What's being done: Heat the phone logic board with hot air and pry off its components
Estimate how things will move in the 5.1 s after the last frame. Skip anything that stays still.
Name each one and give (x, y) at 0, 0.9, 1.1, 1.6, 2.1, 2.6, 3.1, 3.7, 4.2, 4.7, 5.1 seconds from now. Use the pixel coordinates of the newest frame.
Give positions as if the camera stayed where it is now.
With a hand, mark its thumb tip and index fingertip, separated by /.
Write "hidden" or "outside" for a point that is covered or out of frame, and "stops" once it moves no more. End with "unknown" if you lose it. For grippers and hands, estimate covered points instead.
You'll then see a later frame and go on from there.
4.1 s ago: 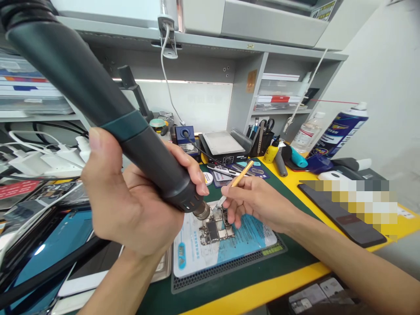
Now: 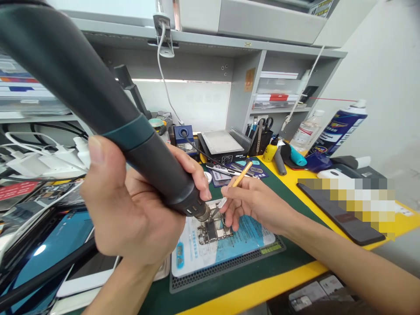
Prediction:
gold-handled craft knife: (234, 186) (229, 189) (230, 189) (229, 190) (230, 188) (232, 187) (237, 183) (233, 192) (233, 192) (230, 193) (234, 190)
right hand: (218, 190)/(224, 206) (207, 197)/(217, 211) (208, 199)/(217, 213) (210, 196)/(220, 205) (214, 191)/(222, 202) (220, 188)/(224, 200) (224, 184)/(229, 200) (222, 205)/(220, 203) (221, 206)/(218, 204) (222, 197)/(219, 203) (224, 201)/(218, 203)

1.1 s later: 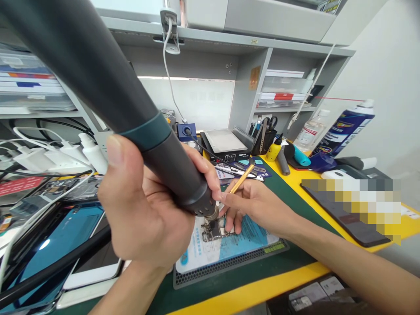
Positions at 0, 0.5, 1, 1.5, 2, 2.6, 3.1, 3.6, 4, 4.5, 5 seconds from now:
gold-handled craft knife: (235, 188) (234, 189) (235, 187) (237, 186) (242, 182) (238, 191) stops
right hand: (214, 197)/(221, 211) (215, 195)/(224, 204) (219, 190)/(227, 201) (225, 187)/(229, 199) (229, 183)/(234, 199) (227, 203)/(225, 202) (226, 205)/(223, 203) (227, 195)/(224, 202) stops

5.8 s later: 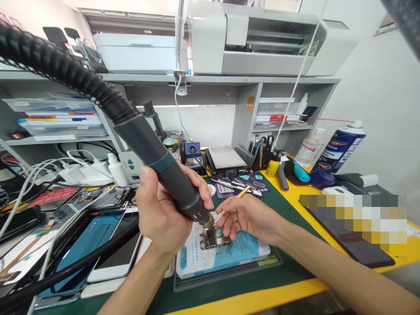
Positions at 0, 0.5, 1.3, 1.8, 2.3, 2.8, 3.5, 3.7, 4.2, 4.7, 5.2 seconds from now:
black hot air gun with teal ring: (162, 164) (158, 167) (144, 164) (150, 168) (153, 171) (168, 175) (155, 175) stops
left hand: (144, 161)/(199, 186) (138, 166)/(195, 188) (123, 162)/(184, 184) (127, 165)/(188, 189) (132, 169)/(193, 191) (148, 169)/(200, 195) (130, 172)/(193, 193) (126, 172)/(193, 193) (130, 168)/(194, 191) (127, 170)/(192, 191) (127, 173)/(193, 192)
right hand: (223, 210)/(217, 213) (224, 206)/(218, 210) (219, 205)/(220, 208) (211, 208)/(219, 216) (210, 210)/(216, 218) (211, 207)/(219, 216) (212, 209)/(219, 216) stops

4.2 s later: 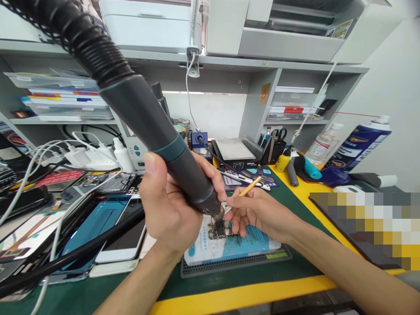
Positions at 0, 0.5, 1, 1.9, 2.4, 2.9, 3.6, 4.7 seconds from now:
gold-handled craft knife: (241, 194) (242, 194) (243, 193) (245, 192) (249, 189) (246, 190) (247, 190) (246, 194)
right hand: (224, 199)/(233, 206) (225, 199)/(233, 205) (226, 198)/(235, 206) (229, 196)/(237, 203) (229, 193)/(238, 200) (229, 196)/(237, 202) (229, 196)/(237, 202) (231, 205)/(233, 204)

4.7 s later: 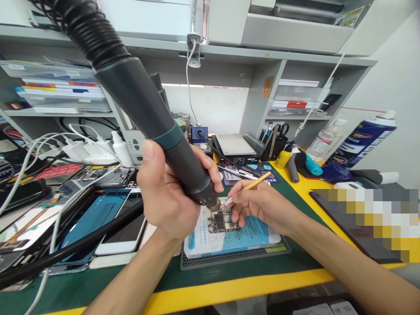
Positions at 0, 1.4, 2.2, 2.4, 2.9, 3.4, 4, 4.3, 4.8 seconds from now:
black hot air gun with teal ring: (169, 139) (169, 140) (172, 136) (177, 134) (186, 138) stops
gold-handled craft knife: (247, 188) (246, 188) (252, 178) (251, 180) (242, 188) (240, 190) stops
left hand: (140, 136)/(212, 169) (110, 138)/(214, 169) (135, 129)/(214, 167) (150, 125)/(216, 166) (156, 124)/(219, 171) (168, 127)/(223, 172) (165, 129)/(220, 174) (167, 128)/(220, 174) (163, 128)/(222, 174)
right hand: (232, 199)/(233, 198) (233, 195)/(233, 195) (234, 181)/(238, 189) (233, 187)/(242, 192) (225, 196)/(231, 198) (221, 196)/(230, 201) (220, 196)/(230, 200) (220, 198)/(229, 203) (221, 199)/(229, 205)

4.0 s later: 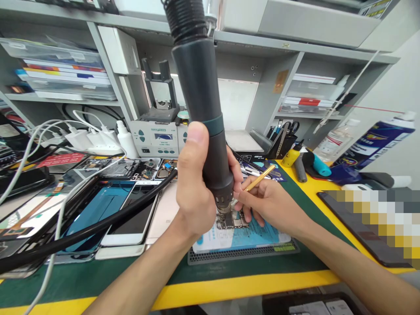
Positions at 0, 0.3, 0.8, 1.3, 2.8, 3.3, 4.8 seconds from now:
black hot air gun with teal ring: (209, 127) (209, 128) (210, 128) (211, 129) (217, 132) (218, 133) (223, 137)
left hand: (189, 113)/(242, 168) (191, 113)/(243, 168) (188, 112)/(245, 168) (191, 110)/(245, 168) (190, 123)/(256, 169) (194, 123)/(255, 170) (207, 118)/(255, 172)
right hand: (230, 192)/(240, 197) (230, 194)/(239, 200) (231, 196)/(239, 202) (230, 200)/(237, 201) (237, 196)/(242, 199) stops

